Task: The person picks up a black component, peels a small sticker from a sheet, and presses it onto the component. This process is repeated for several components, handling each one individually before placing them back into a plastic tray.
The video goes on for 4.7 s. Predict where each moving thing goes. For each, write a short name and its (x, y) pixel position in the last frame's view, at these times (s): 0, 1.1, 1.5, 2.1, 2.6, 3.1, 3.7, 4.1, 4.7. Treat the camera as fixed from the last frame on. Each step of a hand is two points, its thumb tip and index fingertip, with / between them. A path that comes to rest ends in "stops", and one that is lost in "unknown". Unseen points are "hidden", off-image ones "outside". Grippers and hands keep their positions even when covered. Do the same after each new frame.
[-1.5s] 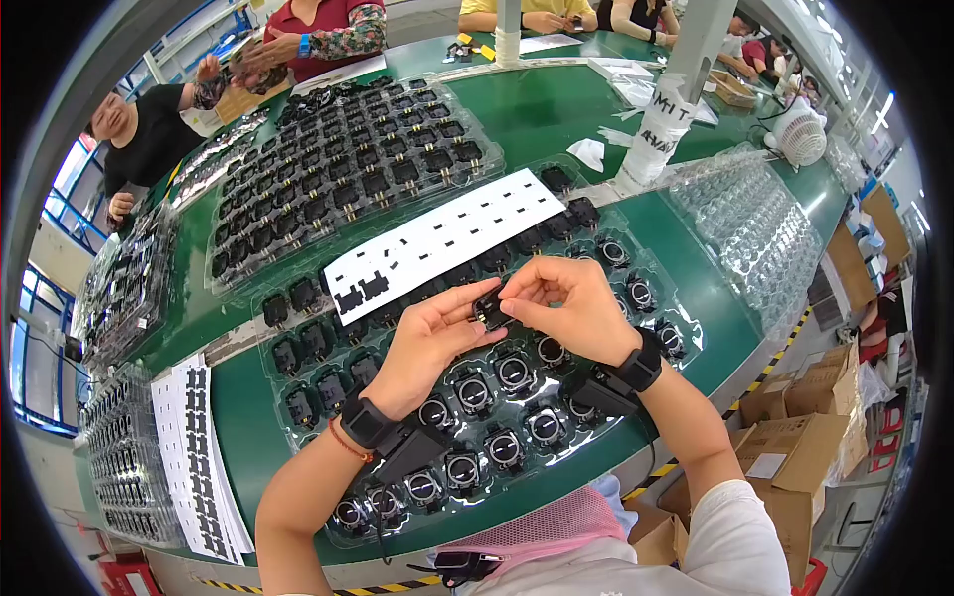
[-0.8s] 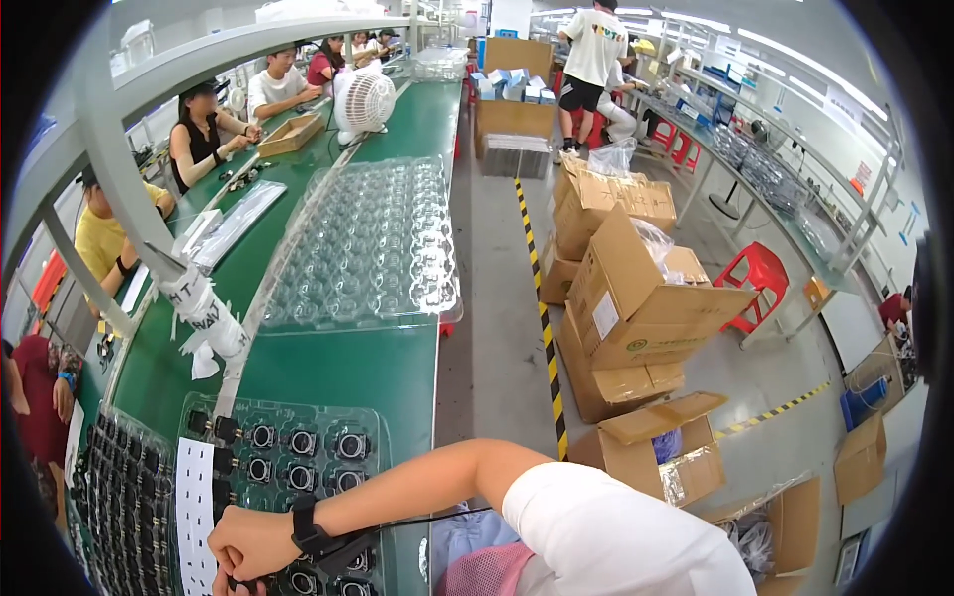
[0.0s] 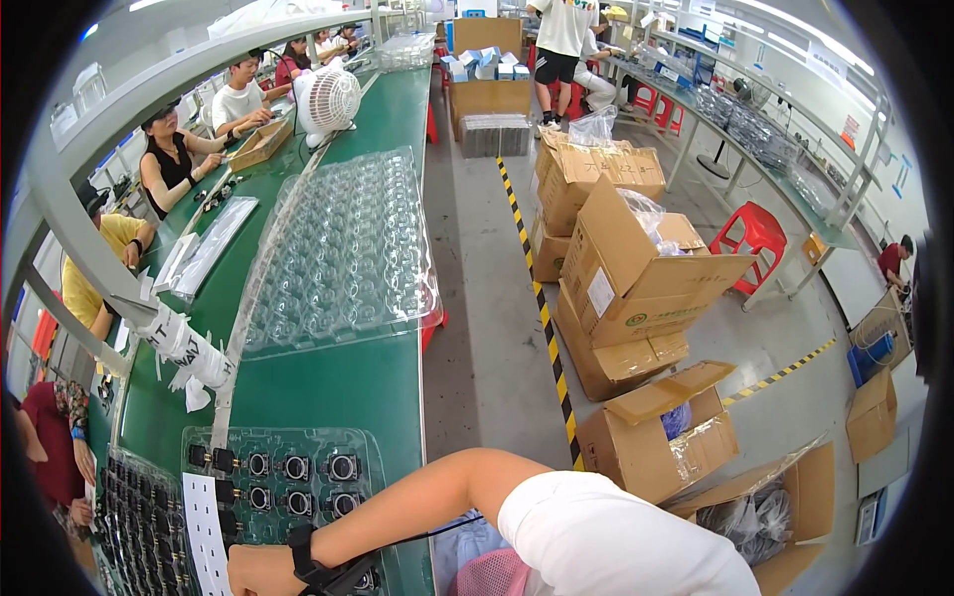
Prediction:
black plastic component: hidden hidden hidden hidden hidden (275, 593) (271, 583) (254, 581) (264, 582)
metal tweezers: hidden hidden hidden hidden hidden hidden (153, 276) (132, 486) (207, 569)
left hand: outside outside outside outside/(242, 590) outside/(255, 589) outside/(267, 584) (270, 585)/(258, 571) (257, 591)/(243, 571) (271, 593)/(246, 567)
right hand: outside (234, 568)/(215, 565) (247, 554)/(236, 544) (249, 558)/(234, 545) (245, 556)/(233, 546) (256, 550)/(227, 528) (166, 283)/(172, 253) (135, 470)/(131, 450) (232, 569)/(222, 560)

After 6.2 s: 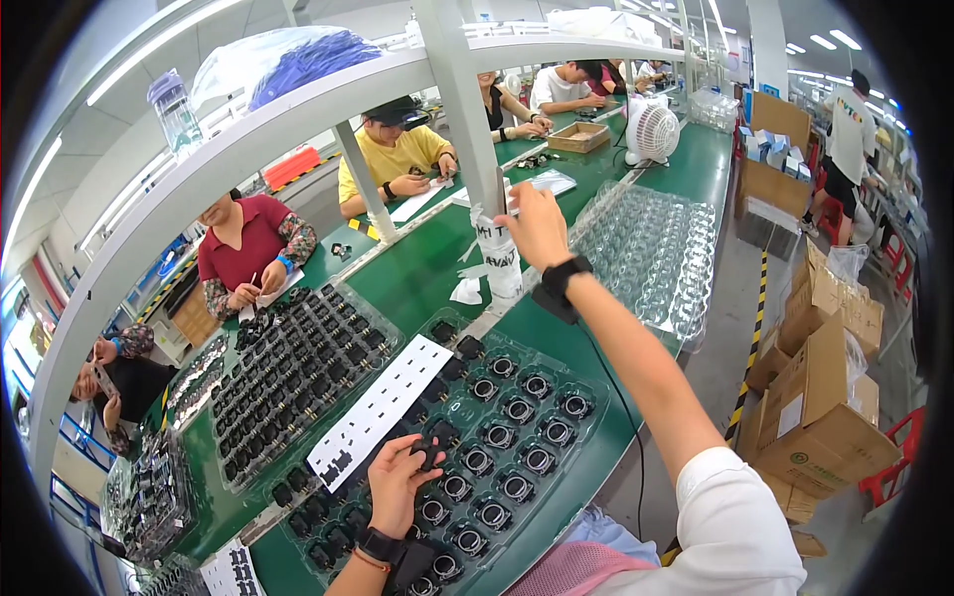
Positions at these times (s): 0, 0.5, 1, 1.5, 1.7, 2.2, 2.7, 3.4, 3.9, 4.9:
black plastic component: (426, 451) (415, 460) (413, 461) (411, 460) (410, 459) (404, 456) (413, 443) (411, 454) (411, 439) (409, 437)
small black sticker: hidden hidden hidden hidden hidden hidden (408, 390) (403, 393) (407, 410) (411, 429)
left hand: (419, 457)/(419, 438) (412, 452)/(412, 441) (408, 455)/(409, 439) (403, 454)/(404, 443) (398, 450)/(400, 434) (415, 463)/(404, 433) (415, 454)/(404, 427) (406, 461)/(398, 443) (409, 455)/(402, 428) (407, 452)/(404, 426)
right hand: (499, 222)/(512, 212) (425, 459)/(417, 445) (425, 459)/(420, 442) (417, 458)/(416, 451) (414, 449)/(414, 438) (417, 455)/(413, 437) (428, 397)/(424, 383) (418, 401)/(411, 379) (420, 410)/(417, 401) (426, 432)/(427, 426)

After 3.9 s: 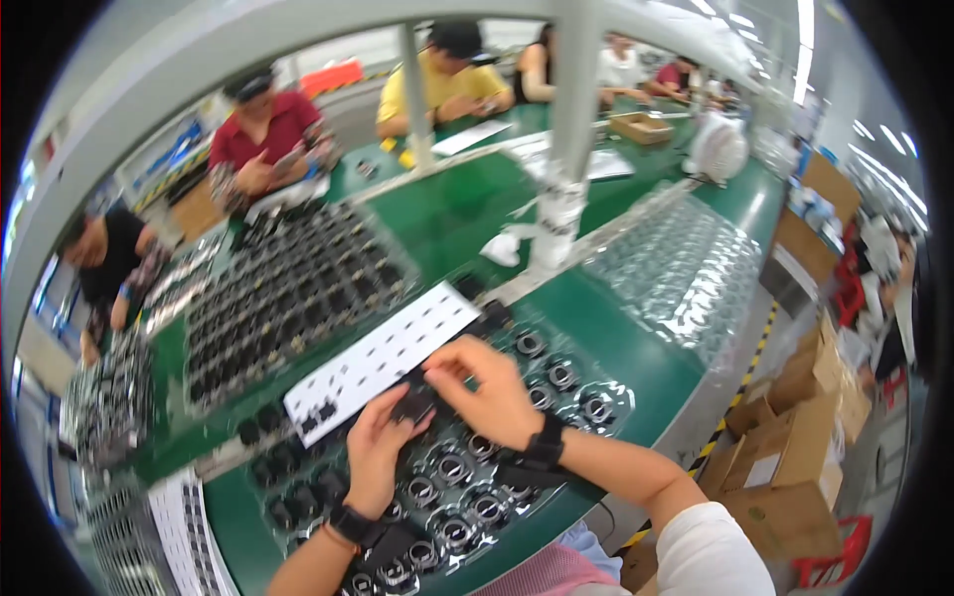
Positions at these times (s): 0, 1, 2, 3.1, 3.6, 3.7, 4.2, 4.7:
black plastic component: (413, 404) (413, 402) (414, 420) (412, 426) (452, 383) (451, 359) hidden hidden
white sticker sheet: (382, 359) (382, 359) (382, 359) (382, 359) (413, 312) (422, 294) (442, 295) (450, 349)
small black sticker: (420, 372) (417, 394) hidden hidden hidden hidden hidden hidden
small black sticker: (325, 410) (325, 410) (325, 410) (325, 410) (358, 381) (363, 350) (373, 343) (394, 381)
small black sticker: (309, 423) (309, 423) (309, 423) (309, 423) (346, 398) (348, 365) (351, 362) (363, 388)
left hand: (407, 422)/(405, 388) (407, 419)/(409, 387) (414, 420)/(408, 412) (419, 425)/(412, 407) (449, 373)/(439, 364) (466, 364)/(454, 355) (469, 370)/(451, 327) (384, 375)/(386, 362)
right hand: (435, 376)/(435, 365) (434, 402)/(437, 395) (452, 364)/(436, 344) (444, 381)/(443, 356) (487, 319)/(472, 289) (498, 314)/(487, 282) (516, 311)/(509, 275) (509, 323)/(499, 331)

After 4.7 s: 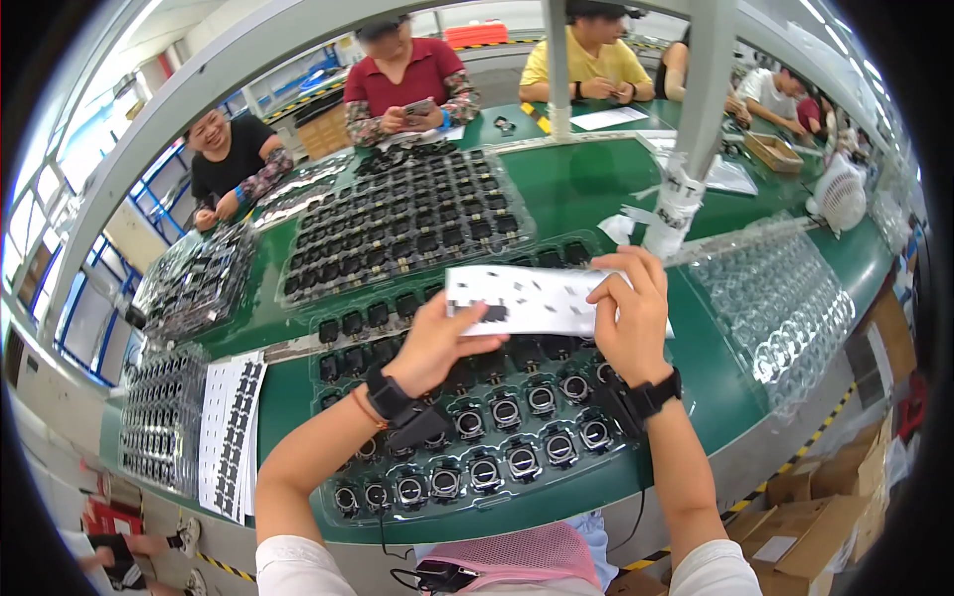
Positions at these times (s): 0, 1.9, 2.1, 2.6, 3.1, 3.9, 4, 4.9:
white sticker sheet: (555, 301) (589, 349) (589, 349) (588, 343) (590, 342) (515, 285) stops
small black sticker: (493, 313) (524, 348) (523, 351) (520, 344) (520, 341) (644, 243) (649, 244) (620, 269)
small black sticker: (462, 311) (499, 348) (500, 349) (500, 348) (502, 350) (428, 314) stops
left hand: (485, 307)/(490, 296) (522, 366)/(523, 342) (522, 367)/(523, 343) (522, 363)/(526, 337) (524, 359)/(525, 333) (529, 324)/(541, 304) (552, 330)/(568, 314) (560, 377)/(554, 363)
right hand: (615, 294)/(603, 298) (539, 361)/(542, 356) (542, 356)/(542, 353) (539, 359)/(542, 352) (545, 348)/(548, 342) (654, 262)/(654, 244) (656, 262)/(658, 243) (617, 276)/(621, 269)

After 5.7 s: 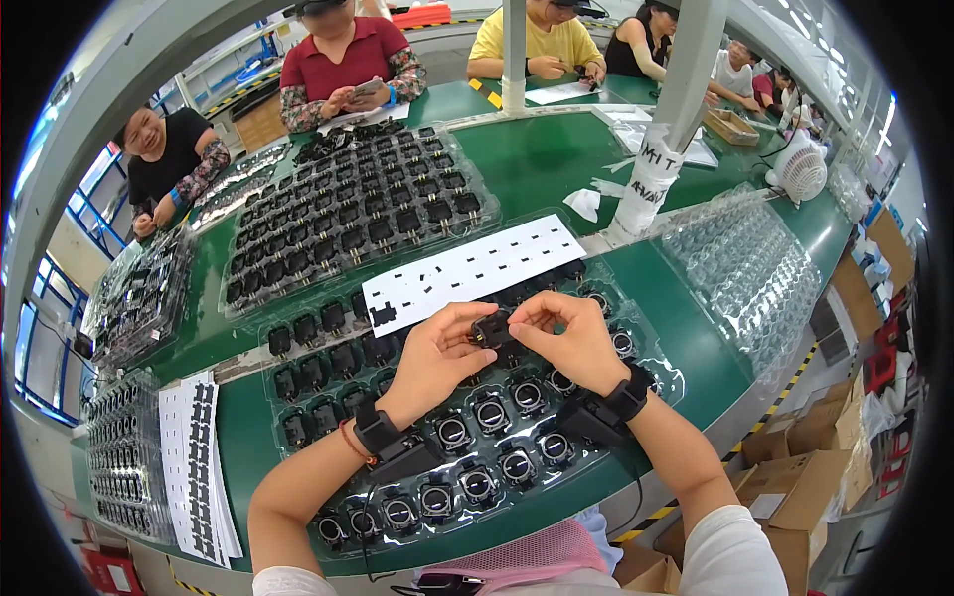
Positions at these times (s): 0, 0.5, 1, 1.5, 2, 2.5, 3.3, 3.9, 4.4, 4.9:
black plastic component: (493, 329) (490, 333) (472, 329) (464, 339) (470, 343) (467, 348) (542, 277) hidden hidden hidden
white sticker sheet: (474, 273) (474, 273) (474, 273) (474, 273) (474, 273) (474, 273) (556, 147) (548, 195) (558, 242) (566, 286)
small black sticker: (383, 314) (383, 314) (383, 314) (383, 314) (383, 314) (383, 314) (470, 92) (453, 152) (468, 274) (458, 325)
left hand: (494, 358)/(492, 309) (495, 363)/(496, 313) (470, 336)/(470, 313) (471, 339)/(472, 313) (469, 345)/(477, 324) (472, 348)/(471, 322) (557, 300)/(549, 276) (433, 169)/(466, 188) (478, 278)/(482, 267) (486, 343)/(493, 309)
right hand: (515, 331)/(517, 324) (513, 335)/(513, 327) (542, 298)/(527, 277) (544, 308)/(542, 281) (528, 315)/(530, 282) (515, 311)/(519, 279) (612, 245)/(617, 216) (603, 254)/(597, 233) (570, 288)/(552, 277) (496, 345)/(489, 338)

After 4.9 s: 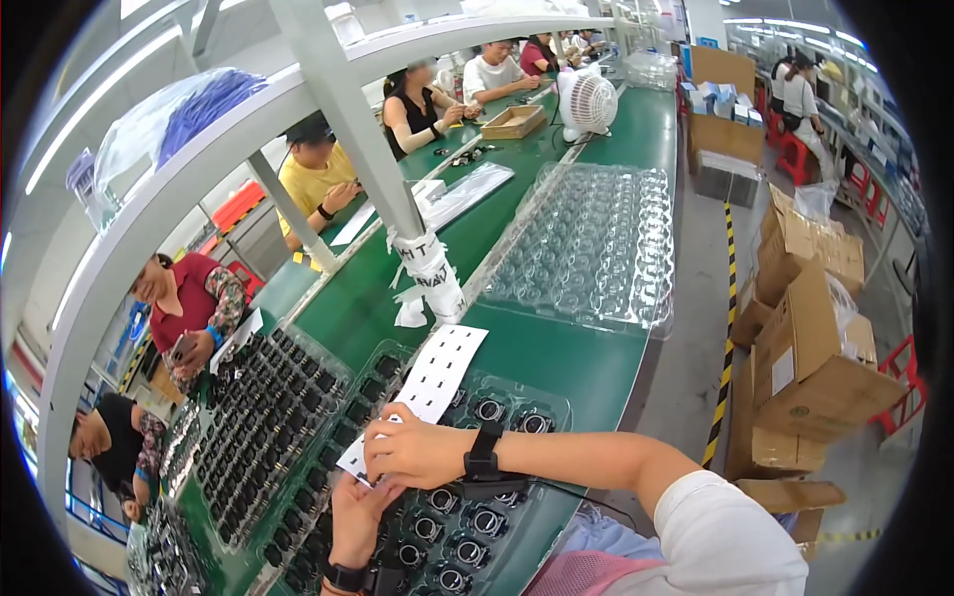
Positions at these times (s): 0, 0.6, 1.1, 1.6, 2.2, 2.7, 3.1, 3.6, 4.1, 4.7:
white sticker sheet: (419, 401) (430, 402) (436, 402) (448, 409) (421, 413) (424, 420) (235, 542) outside outside outside
small black sticker: (365, 480) (378, 490) (381, 488) (379, 490) (374, 482) (354, 449) (335, 478) (595, 522) outside (442, 385)
left hand: (388, 482)/(379, 454) (399, 496)/(384, 460) (402, 496)/(392, 460) (399, 498)/(386, 461) (397, 494)/(384, 458) (387, 494)/(358, 444) outside/(222, 580) outside outside outside
right hand: (392, 480)/(381, 480) (396, 495)/(399, 488) (400, 493)/(405, 487) (399, 495)/(398, 487) (393, 478)/(388, 473) (382, 433)/(384, 433) (426, 374)/(415, 380) (654, 373)/(636, 368) (533, 588)/(516, 579) (472, 374)/(446, 336)

